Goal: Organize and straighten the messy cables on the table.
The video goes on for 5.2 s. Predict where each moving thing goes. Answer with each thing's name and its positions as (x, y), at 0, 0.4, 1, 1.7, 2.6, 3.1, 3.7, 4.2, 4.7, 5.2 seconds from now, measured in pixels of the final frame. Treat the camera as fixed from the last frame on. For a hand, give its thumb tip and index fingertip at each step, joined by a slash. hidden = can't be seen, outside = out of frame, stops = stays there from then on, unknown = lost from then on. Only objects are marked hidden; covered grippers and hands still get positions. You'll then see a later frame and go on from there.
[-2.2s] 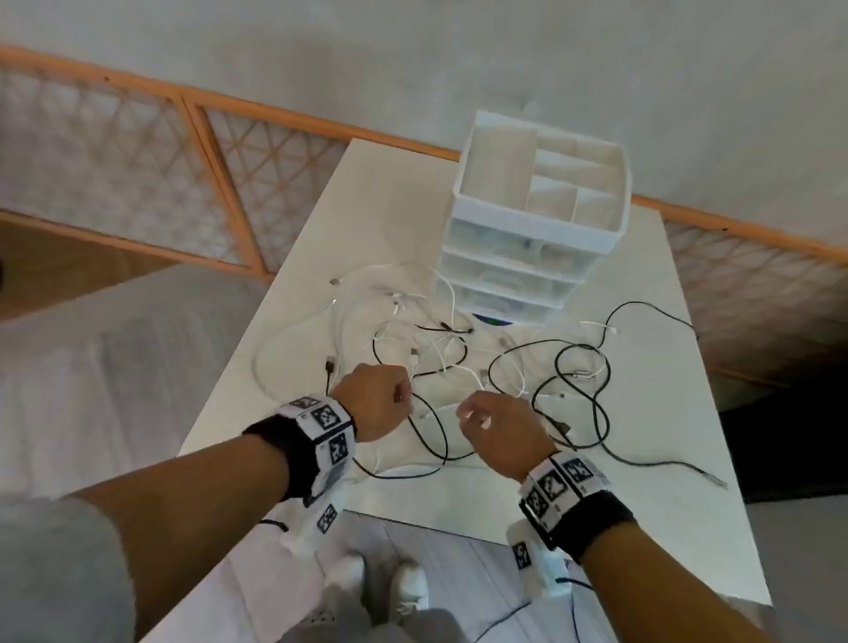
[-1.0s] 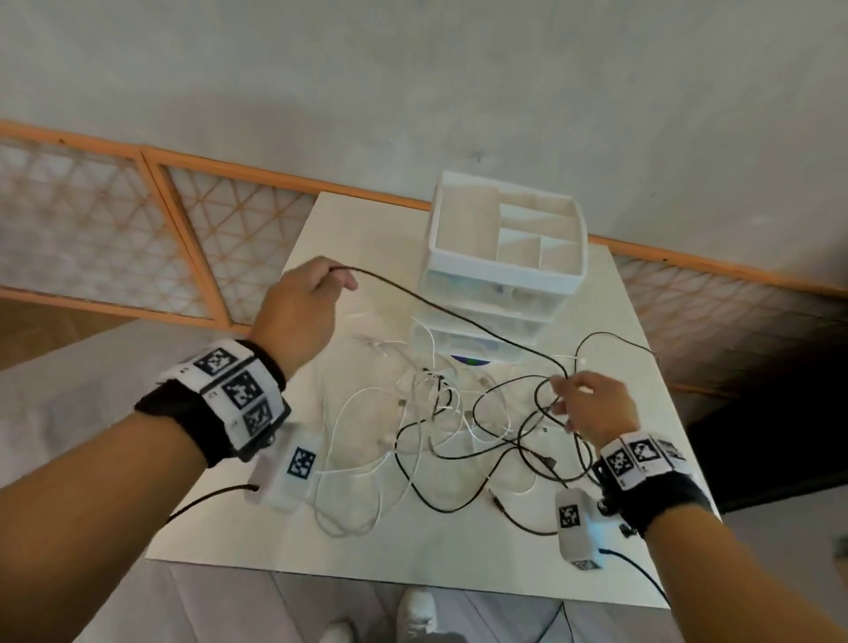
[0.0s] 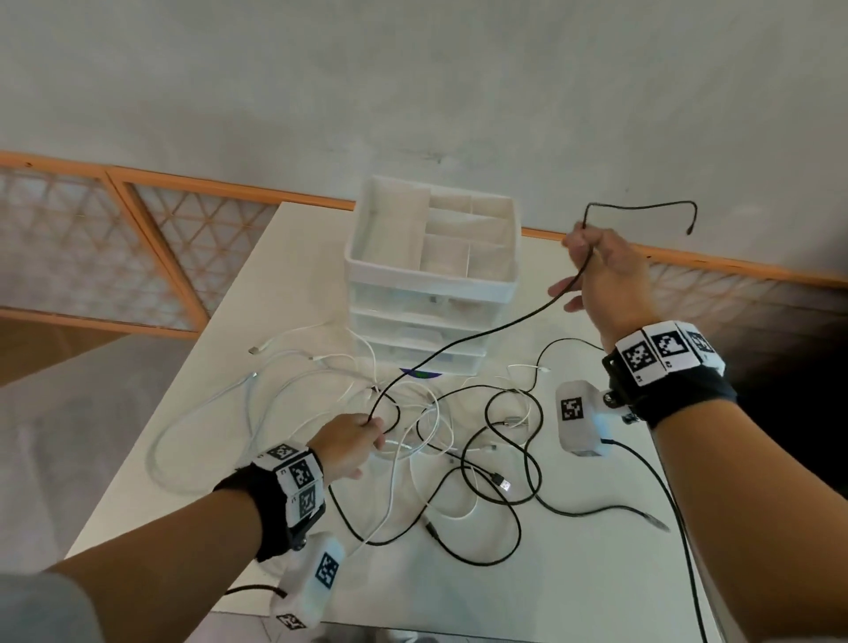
thin black cable: (490, 331) (394, 370) (423, 305) (407, 291) (388, 382) (404, 368) (415, 300) (379, 358) (374, 369) (429, 331)
bunch of white cables: (378, 411) (378, 411) (392, 334) (326, 349) (337, 386) (355, 386) (358, 378) (321, 415) (336, 409) (339, 340)
left hand: (377, 421)/(381, 446) (349, 397)/(361, 420) (304, 348)/(312, 374) (344, 271)/(354, 302) (299, 309)/(301, 340) (322, 293)/(293, 327) (342, 240)/(352, 291) (331, 337)/(324, 364) (290, 384)/(300, 393) (353, 288)/(351, 317)
right hand: (577, 247)/(565, 243) (453, 429)/(435, 394) (577, 204)/(573, 212) (384, 307)/(392, 283) (609, 122)/(598, 138) (572, 187)/(578, 170) (406, 366)/(420, 383) (397, 375)/(396, 322) (417, 415)/(423, 393) (388, 253)/(367, 237)

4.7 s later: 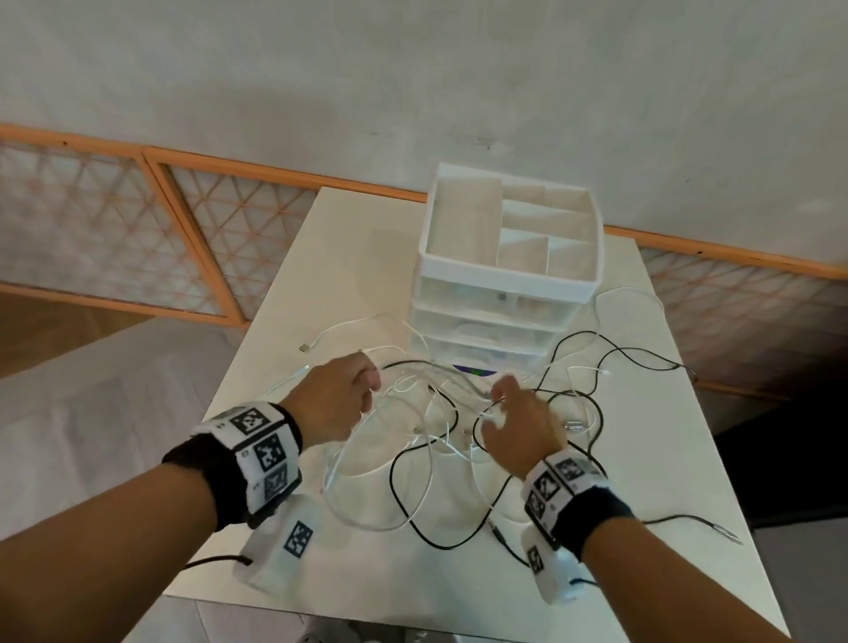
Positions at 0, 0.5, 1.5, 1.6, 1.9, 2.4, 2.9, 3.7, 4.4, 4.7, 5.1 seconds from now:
thin black cable: (444, 369) (525, 336) (489, 366) (481, 361) (525, 313) (476, 362) (468, 380) (478, 367) (525, 384) (504, 371) (523, 337)
bunch of white cables: (411, 411) (450, 346) (444, 383) (453, 397) (476, 375) (432, 405) (462, 378) (490, 381) (533, 391) (501, 381) (502, 375)
left hand: (363, 383)/(375, 394) (450, 288)/(447, 320) (410, 332)/(414, 356) (398, 308)/(405, 330) (474, 233)/(490, 254) (394, 297)/(403, 320) (379, 339)/(385, 363) (411, 297)/(389, 325) (472, 375)/(461, 392) (431, 341)/(426, 360) (473, 271)/(463, 303)
right hand: (485, 417)/(491, 394) (495, 252)/(478, 235) (701, 175)/(692, 136) (688, 197)/(672, 161) (522, 238)/(508, 211) (673, 224)/(651, 209) (828, 77)/(730, 138) (814, 63)/(745, 120) (813, 56)/(760, 104) (814, 80)/(802, 109) (714, 171)/(705, 156)

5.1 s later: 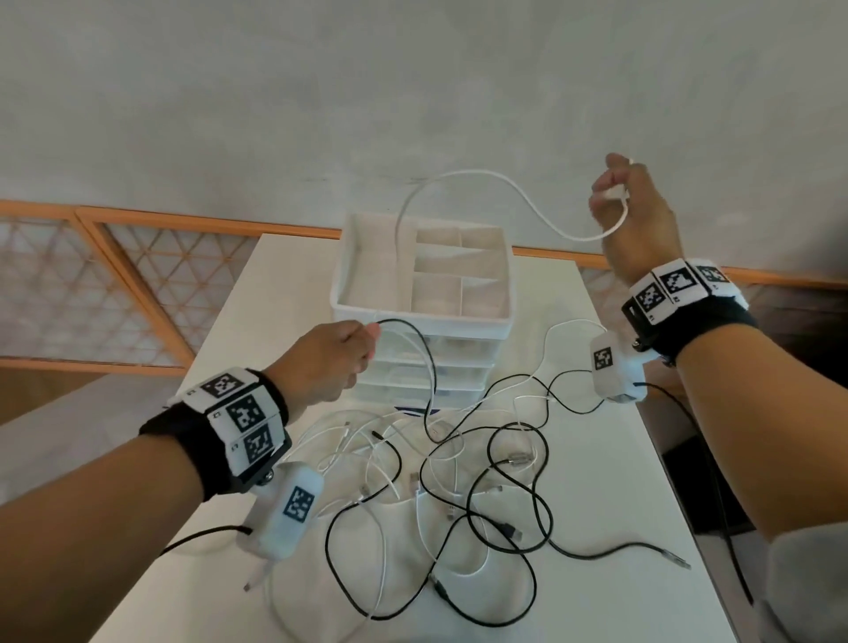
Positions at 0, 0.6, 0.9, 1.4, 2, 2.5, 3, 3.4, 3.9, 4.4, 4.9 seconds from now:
thin black cable: (433, 384) (444, 363) (411, 423) (400, 445) (515, 404) (376, 408) (376, 404) (451, 373) (401, 433) (385, 406) (445, 388)
bunch of white cables: (417, 424) (392, 445) (372, 455) (380, 443) (336, 457) (387, 415) (403, 415) (411, 393) (415, 427) (400, 412) (439, 400)
left hand: (378, 322)/(369, 356) (396, 316)/(358, 358) (294, 458)/(266, 488) (323, 415)/(291, 449) (339, 384)/(339, 415) (312, 332)/(281, 367) (296, 318)/(287, 358) (402, 318)/(412, 348) (333, 382)/(323, 411) (311, 319)/(305, 360) (355, 433)/(324, 464)
right hand: (601, 207)/(591, 193) (432, 399)/(447, 417) (490, 413)/(500, 362) (409, 506)/(420, 512) (342, 369)/(336, 377) (480, 366)/(469, 386) (563, 243)/(545, 260) (447, 199)/(421, 200) (563, 203)/(562, 208) (544, 368)/(540, 342) (526, 380)/(517, 364)

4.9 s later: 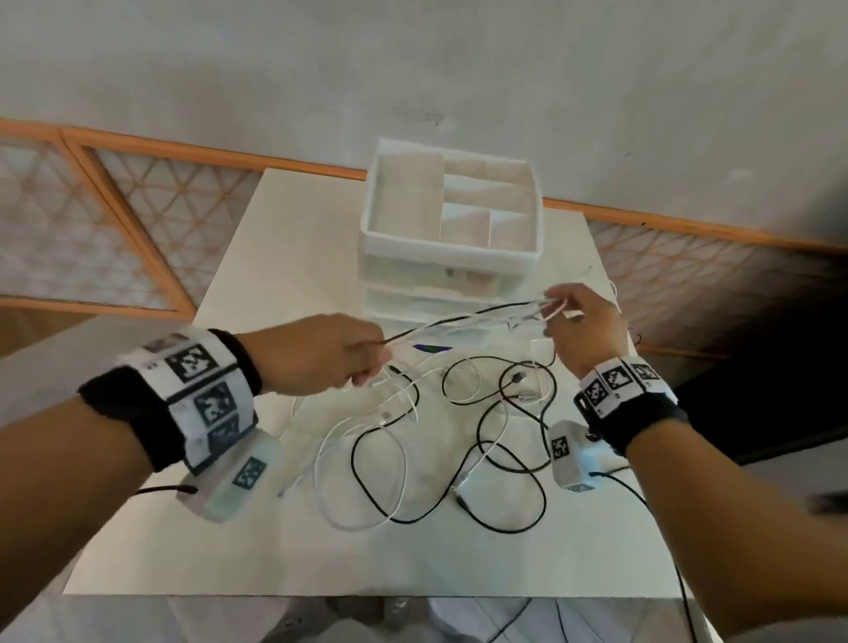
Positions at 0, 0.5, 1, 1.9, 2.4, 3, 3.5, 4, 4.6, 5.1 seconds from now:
thin black cable: (477, 313) (460, 370) (558, 312) (400, 331) (418, 352) (429, 328) (460, 311) (437, 373) (391, 359) (391, 302)
bunch of white cables: (470, 325) (460, 351) (425, 329) (434, 307) (442, 319) (454, 322) (458, 326) (410, 366) (384, 310) (415, 273)
left hand: (397, 347)/(368, 375) (406, 354)/(400, 383) (418, 323)/(412, 339) (322, 234)/(297, 272) (370, 278)/(360, 314) (384, 239)/(354, 285) (386, 299)/(352, 345) (343, 370)/(312, 394) (335, 317)/(336, 343) (364, 234)/(383, 252)
right hand: (548, 313)/(541, 297) (482, 437)/(479, 440) (412, 346)/(428, 353) (558, 291)/(554, 327) (624, 143)/(615, 140) (560, 312)/(561, 263) (535, 319)/(538, 327) (414, 430)/(429, 398) (454, 117)/(442, 136) (435, 243)/(415, 239)

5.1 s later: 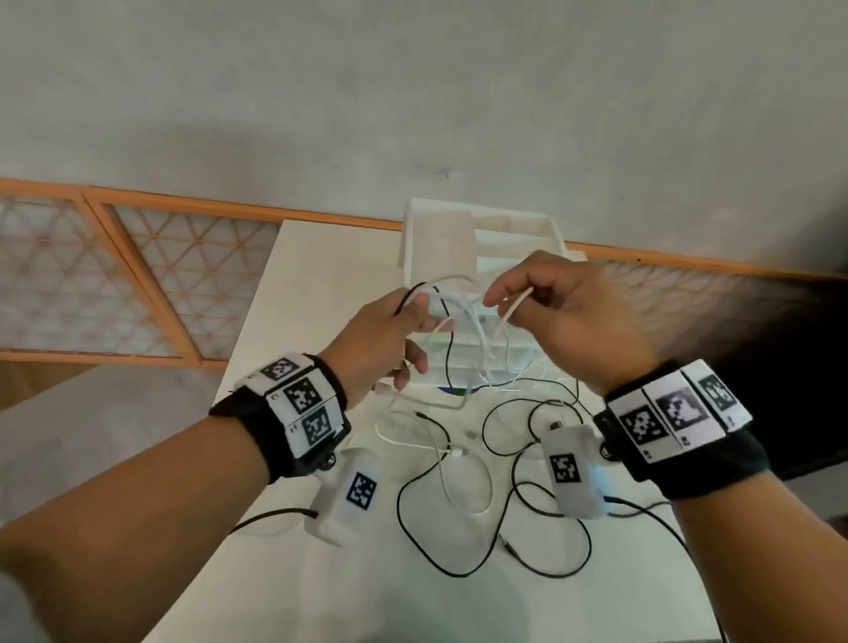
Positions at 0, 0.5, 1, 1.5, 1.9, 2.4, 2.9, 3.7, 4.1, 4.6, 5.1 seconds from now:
thin black cable: (449, 358) (454, 359) (518, 380) (499, 384) (472, 429) (483, 356) (482, 372) (480, 384) (501, 377) (465, 352) (484, 373)
bunch of white cables: (477, 331) (489, 339) (530, 351) (527, 346) (510, 395) (502, 347) (509, 359) (470, 357) (495, 364) (472, 363) (484, 378)
left hand: (423, 295)/(438, 310) (424, 297)/(438, 309) (492, 342)/(490, 367) (494, 325)/(504, 345) (398, 385)/(395, 409) (450, 334)/(456, 351) (451, 347)/(451, 368) (446, 354)/(454, 373) (474, 361)/(470, 385) (434, 362)/(423, 385) (445, 385)/(397, 396)
right hand: (499, 305)/(485, 304) (533, 350)/(514, 352) (572, 301)/(539, 293) (559, 274)/(543, 273) (665, 260)/(646, 254) (486, 401)/(482, 398) (456, 433)/(473, 428) (486, 356)/(478, 371) (473, 393)/(491, 310) (510, 370)/(509, 370) (528, 394)/(544, 404)

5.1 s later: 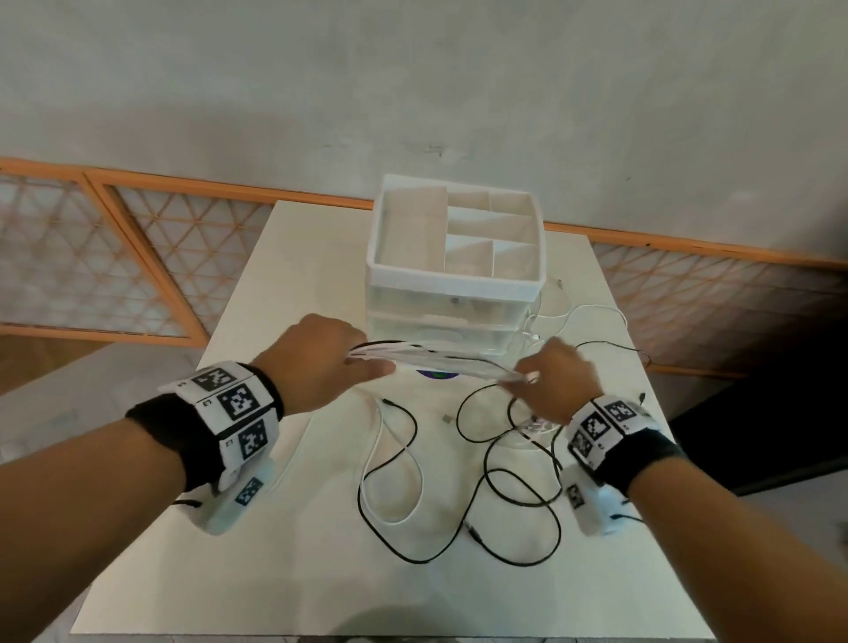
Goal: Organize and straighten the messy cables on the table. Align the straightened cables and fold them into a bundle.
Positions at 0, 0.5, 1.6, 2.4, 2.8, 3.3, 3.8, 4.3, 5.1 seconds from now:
thin black cable: (444, 354) (477, 335) (569, 360) (412, 381) (506, 337) (457, 381) (426, 363) (431, 382) (452, 392)
bunch of white cables: (444, 359) (464, 322) (442, 364) (445, 361) (503, 353) (474, 365) (467, 351) (466, 372) (479, 380)
thick black USB cable: (440, 552) (440, 552) (432, 470) (460, 280) (466, 115) (520, 204) (493, 276) (513, 260) (522, 227)
left hand: (395, 364)/(345, 373) (361, 392)/(359, 411) (428, 373)/(413, 412) (347, 284)/(334, 315) (471, 309)/(485, 326) (404, 360)/(399, 382) (367, 249)/(357, 302) (368, 301)/(364, 334) (387, 315)/(385, 347)
right hand: (495, 377)/(513, 388) (537, 374)/(554, 310) (406, 415)/(419, 422) (562, 333)/(568, 370) (551, 131)/(524, 161) (643, 173)/(630, 164) (608, 298)/(608, 327) (641, 236)/(623, 228) (647, 195)/(634, 212)

